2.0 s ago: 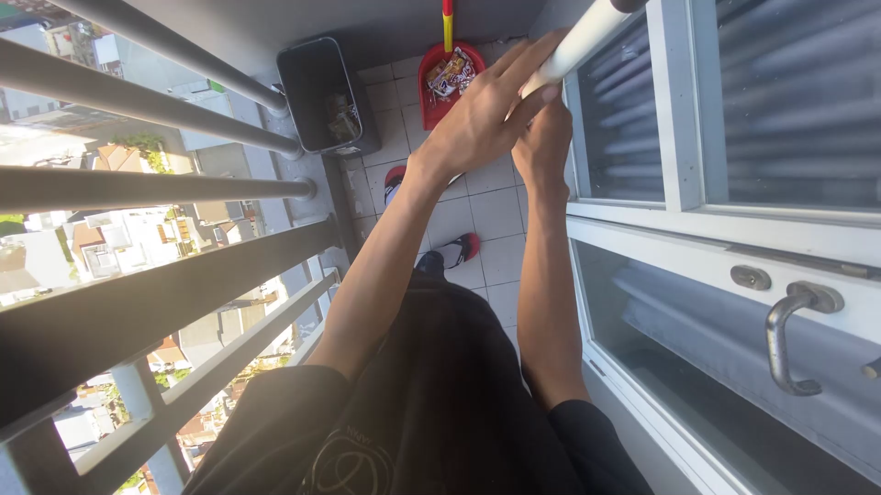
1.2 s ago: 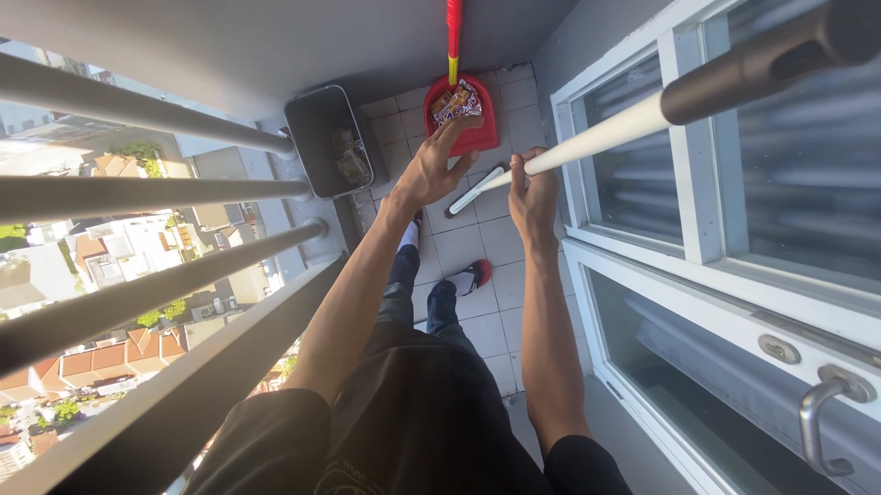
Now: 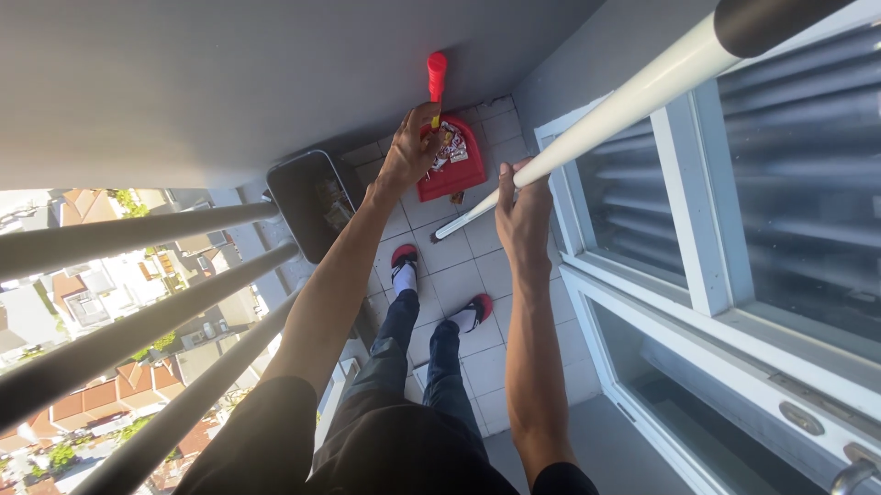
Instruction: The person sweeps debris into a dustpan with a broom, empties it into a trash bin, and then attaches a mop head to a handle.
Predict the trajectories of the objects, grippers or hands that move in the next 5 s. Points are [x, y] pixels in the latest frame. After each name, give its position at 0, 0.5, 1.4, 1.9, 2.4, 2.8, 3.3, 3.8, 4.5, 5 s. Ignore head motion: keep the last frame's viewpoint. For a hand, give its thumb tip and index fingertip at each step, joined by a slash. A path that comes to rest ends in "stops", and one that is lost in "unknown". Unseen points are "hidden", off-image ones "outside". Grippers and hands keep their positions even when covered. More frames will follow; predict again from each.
white broom with brown handle cap: [530, 172] [511, 133] [502, 129] [508, 139] [516, 149] [523, 172] [533, 200] [525, 221] [514, 232] [511, 233]
red long-handled dustpan: [449, 148] [447, 150] [449, 154] [450, 156] [443, 157] [435, 162] [426, 185] [418, 207] [418, 223] [423, 229]
pile of snack wrappers: [449, 146] [445, 147] [451, 149] [455, 151] [446, 147] [429, 151] [416, 181] [407, 205] [409, 225] [417, 232]
left hand: [441, 131]/[434, 105] [438, 112]/[417, 82] [452, 86]/[428, 75] [451, 73]/[427, 78] [434, 94]/[417, 91] [411, 123]/[394, 123] [386, 174]/[377, 191] [381, 220]/[371, 237] [385, 247]/[380, 259] [399, 261]/[386, 272]
right hand: [504, 167]/[514, 172] [483, 130]/[491, 135] [476, 123]/[483, 130] [481, 133]/[488, 138] [492, 145]/[499, 145] [500, 170]/[508, 165] [509, 204]/[517, 197] [503, 229]/[508, 224] [495, 233]/[494, 226] [493, 236]/[497, 231]

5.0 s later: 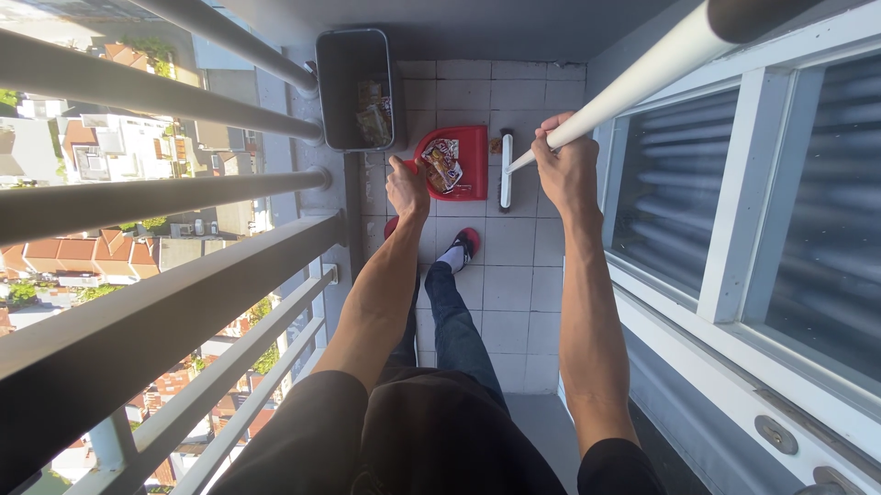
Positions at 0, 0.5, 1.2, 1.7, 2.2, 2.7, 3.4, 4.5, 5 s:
white broom with brown handle cap: [556, 139] [551, 148] [561, 152] [547, 151] [518, 161] [492, 177] [483, 188] [490, 200] [468, 196]
red long-handled dustpan: [449, 162] [452, 165] [446, 169] [444, 173] [440, 173] [435, 176] stops
pile of snack wrappers: [440, 164] [443, 167] [437, 173] [434, 177] [431, 177] [427, 178] stops
left hand: [420, 159]/[403, 166] [420, 165]/[405, 171] [421, 175]/[403, 177] [419, 179]/[401, 183] [415, 184]/[397, 188] [419, 181]/[398, 181] [416, 188]/[400, 186] stops
right hand: [536, 136]/[541, 132] [527, 148]/[533, 135] [541, 149]/[545, 142] [523, 152]/[527, 147] [492, 162]/[494, 157] [464, 178]/[468, 173] [454, 185]/[459, 181] [467, 189]/[475, 189] [444, 192]/[447, 190]

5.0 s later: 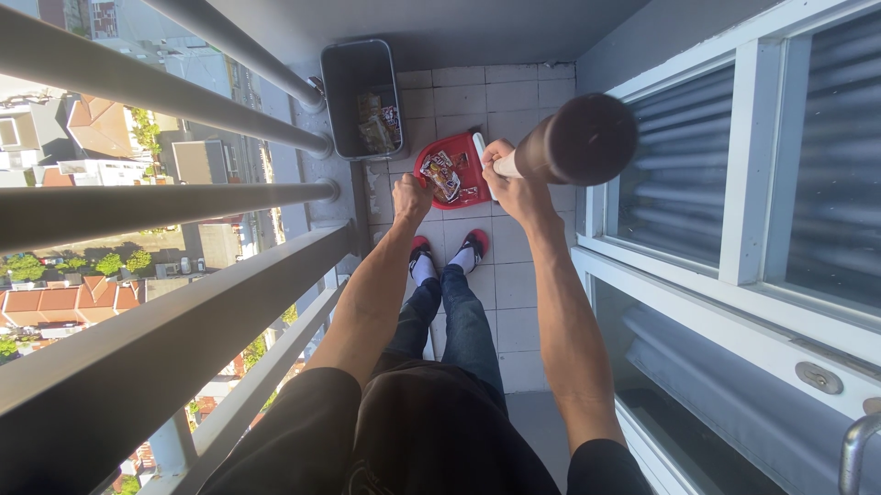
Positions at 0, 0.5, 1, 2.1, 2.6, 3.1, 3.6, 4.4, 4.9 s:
white broom with brown handle cap: [507, 166] [516, 175] [553, 178] [764, 212] [756, 201] [721, 186] [752, 152] [794, 70] [788, 50]
red long-handled dustpan: [449, 172] [448, 175] [457, 185] [519, 210] [509, 206] [501, 205] [515, 204] [565, 154] [573, 133]
pile of snack wrappers: [440, 176] [443, 179] [448, 191] [511, 216] [498, 210] [492, 210] [506, 209] [555, 160] [566, 137]
left hand: [431, 182]/[418, 185] [433, 184]/[421, 187] [436, 192]/[424, 196] [487, 211]/[477, 214] [478, 202]/[465, 202] [473, 199]/[460, 198] [489, 194]/[476, 194] [536, 150]/[522, 151] [553, 122]/[540, 122]
right hand: [483, 164]/[486, 162] [492, 172]/[494, 170] [524, 177]/[536, 178] [740, 202]/[747, 201] [740, 186]/[767, 183] [711, 173]/[740, 164] [740, 137]/[771, 128] [773, 64]/[799, 53] [764, 42]/[794, 30]

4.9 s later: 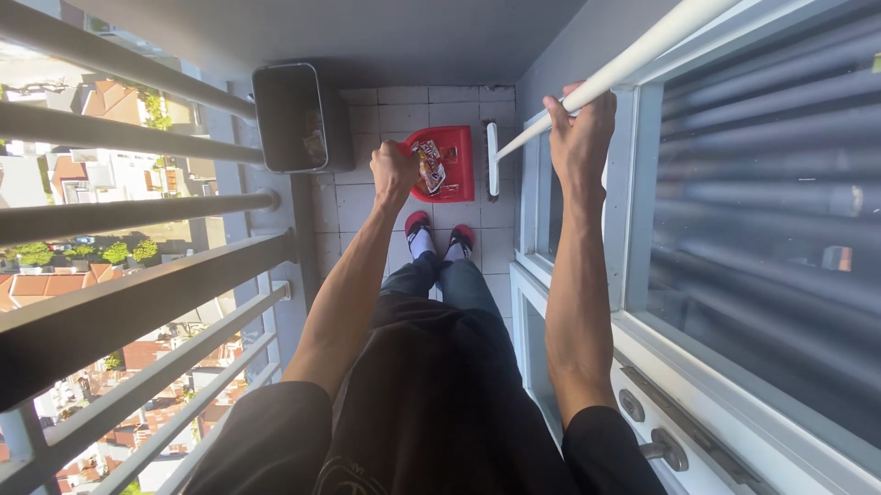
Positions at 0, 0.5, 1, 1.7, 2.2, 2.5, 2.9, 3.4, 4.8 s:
white broom with brown handle cap: [564, 107] [566, 85] [573, 63] [577, 47] [588, 24] [601, 11] [610, 17] [597, 27] [581, 49]
red long-handled dustpan: [436, 164] [457, 150] [474, 130] [476, 108] [478, 100] [478, 104] [478, 108] [478, 115] [430, 186]
pile of snack wrappers: [429, 166] [450, 155] [467, 138] [467, 118] [468, 112] [468, 116] [468, 120] [468, 127] [430, 204]
left hand: [415, 153]/[406, 152] [441, 123]/[436, 123] [462, 100]/[452, 100] [465, 74]/[456, 75] [463, 68]/[455, 69] [463, 71]/[456, 73] [464, 73]/[455, 73] [463, 77]/[455, 77] [409, 134]/[398, 132]
right hand: [545, 99]/[566, 91] [554, 66]/[572, 59] [570, 36]/[591, 28] [582, 10]/[599, 5] outside outside outside [607, 13]/[617, 26] [402, 166]/[400, 133]

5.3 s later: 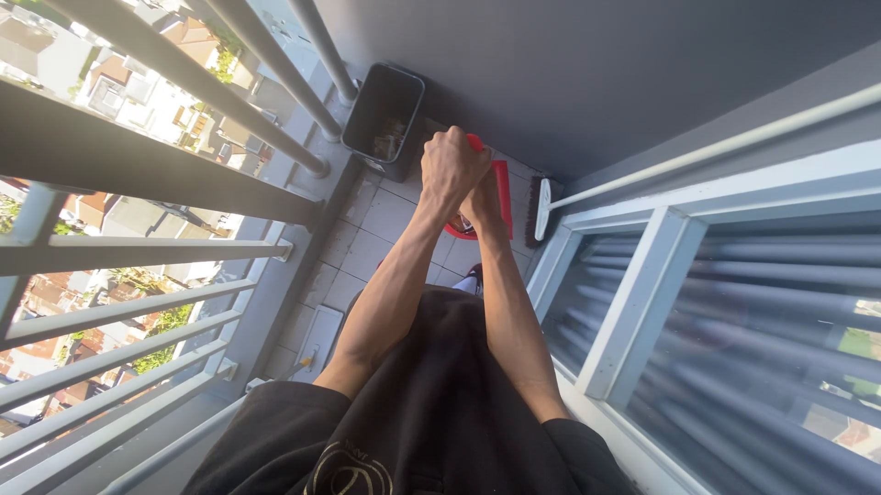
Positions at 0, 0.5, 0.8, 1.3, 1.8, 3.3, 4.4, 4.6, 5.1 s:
red long-handled dustpan: [479, 195] [441, 198] [418, 196] [397, 186] [412, 120] [357, 106] [376, 100] stops
pile of snack wrappers: [461, 221] [424, 219] [407, 214] hidden hidden [364, 114] [384, 114] stops
left hand: [477, 149]/[465, 150] [438, 145]/[426, 130] [417, 151]/[407, 124] [400, 154]/[387, 134] [416, 127]/[401, 111] [368, 105]/[383, 127] [375, 141]/[385, 156] [375, 146]/[384, 155] [359, 154]/[373, 162]
right hand: [444, 172]/[465, 149] [408, 168]/[431, 143] [397, 165]/[410, 145] [382, 172]/[398, 152] [401, 158]/[402, 137] [379, 161]/[374, 139] [373, 165]/[371, 144] [372, 168]/[370, 144] [386, 159]/[387, 154]

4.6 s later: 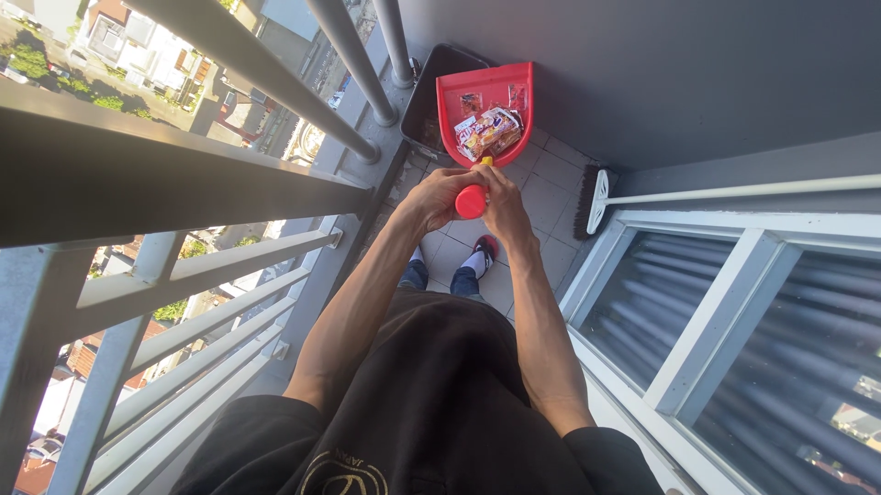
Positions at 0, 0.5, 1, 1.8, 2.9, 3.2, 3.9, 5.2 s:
red long-handled dustpan: [485, 121] [478, 117] [475, 115] [470, 108] [464, 88] [464, 83] [463, 76] [458, 60]
pile of snack wrappers: [487, 132] [480, 129] [478, 128] [479, 112] [420, 111] [412, 114] [424, 127] [424, 127]
left hand: [482, 174]/[483, 177] [464, 182]/[469, 184] [443, 191]/[447, 188] [418, 200]/[431, 194] [414, 200]/[427, 185] [418, 197]/[430, 183] [426, 196]/[435, 182] [429, 211]/[436, 198]
right hand: [471, 192]/[472, 168] [477, 176]/[476, 168] [468, 177]/[460, 176] [456, 176]/[460, 165] [446, 159]/[469, 150] [447, 154]/[470, 144] [446, 148]/[455, 138] [433, 154]/[444, 139]

